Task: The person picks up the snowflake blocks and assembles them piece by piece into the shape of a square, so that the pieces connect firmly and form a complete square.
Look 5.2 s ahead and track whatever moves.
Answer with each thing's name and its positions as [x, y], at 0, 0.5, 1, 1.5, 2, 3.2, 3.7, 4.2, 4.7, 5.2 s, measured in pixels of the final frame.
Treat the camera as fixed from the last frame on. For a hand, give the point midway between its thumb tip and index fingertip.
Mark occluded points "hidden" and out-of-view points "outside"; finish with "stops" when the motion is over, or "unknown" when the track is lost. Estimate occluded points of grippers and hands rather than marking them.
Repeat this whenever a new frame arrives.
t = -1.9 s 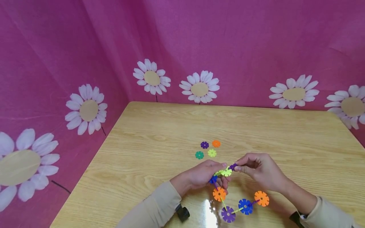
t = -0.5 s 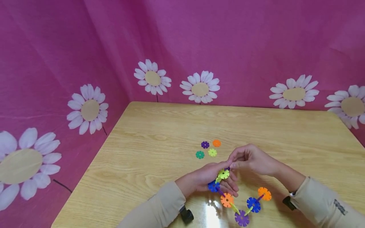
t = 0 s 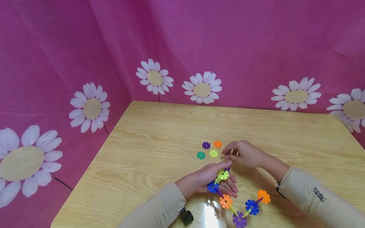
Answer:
linked multicolored snowflake block frame: [226, 201] [226, 202] [223, 201] [222, 200] [220, 199] [216, 199] [217, 201] [218, 202] [219, 204] [214, 208]
green snowflake block: [201, 155] [201, 155] [200, 155] [202, 155] [211, 155] [229, 161] [230, 163] [231, 164] [231, 165] [226, 170]
right hand: [225, 155] [207, 151] [201, 154] [204, 153] [213, 152] [230, 156] [229, 157] [228, 158] [227, 158] [223, 159]

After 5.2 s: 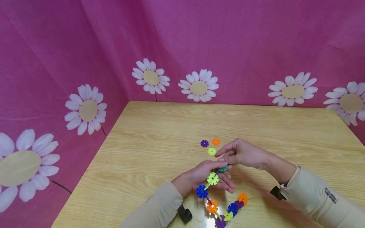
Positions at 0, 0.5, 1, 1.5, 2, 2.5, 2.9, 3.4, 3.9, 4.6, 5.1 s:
linked multicolored snowflake block frame: [212, 206] [222, 201] [219, 198] [220, 198] [218, 199] [217, 197] [218, 196] [219, 196] [218, 198] [219, 198] [217, 199]
green snowflake block: [223, 168] [224, 162] [221, 160] [219, 158] [219, 160] stops
orange snowflake block: [216, 142] [216, 142] [216, 142] [214, 143] [216, 143] [217, 147] [220, 152] [228, 159] [225, 163] [224, 162] [222, 161]
left hand: [229, 166] [228, 162] [224, 159] [224, 158] [224, 158] [221, 157] [220, 157] [223, 158] stops
right hand: [221, 157] [221, 152] [223, 141] [216, 141] [218, 141] [220, 143] [224, 149] [232, 157] [230, 160] [228, 161] [226, 159]

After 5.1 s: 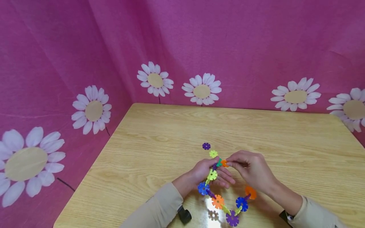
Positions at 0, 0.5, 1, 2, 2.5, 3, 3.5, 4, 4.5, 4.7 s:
linked multicolored snowflake block frame: [218, 201] [227, 199] [218, 199] [221, 197] [223, 194] stops
green snowflake block: [219, 163] [219, 158] [213, 158] [212, 160] [210, 160] stops
orange snowflake block: [224, 163] [223, 159] [219, 159] [218, 157] [217, 157] [215, 158] stops
yellow-green snowflake block: [213, 153] [213, 153] [213, 153] hidden hidden hidden [217, 152] [220, 151] [224, 151] [225, 156]
left hand: [226, 163] [226, 159] [220, 155] [223, 157] [221, 156] stops

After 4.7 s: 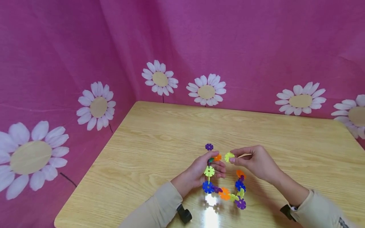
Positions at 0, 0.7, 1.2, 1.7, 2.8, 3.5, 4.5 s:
purple snowflake block: [209, 147] [209, 147] [209, 147] [209, 147] [209, 147] [209, 148] [231, 159]
right hand: [231, 155] [231, 158] [229, 157] [227, 155] [212, 146] [211, 147] [229, 157]

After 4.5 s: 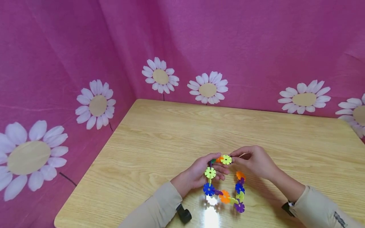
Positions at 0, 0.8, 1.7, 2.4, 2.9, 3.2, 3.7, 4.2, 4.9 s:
right hand: [231, 157] [239, 159] [239, 162] [242, 161] [243, 169] [245, 167] [247, 162] stops

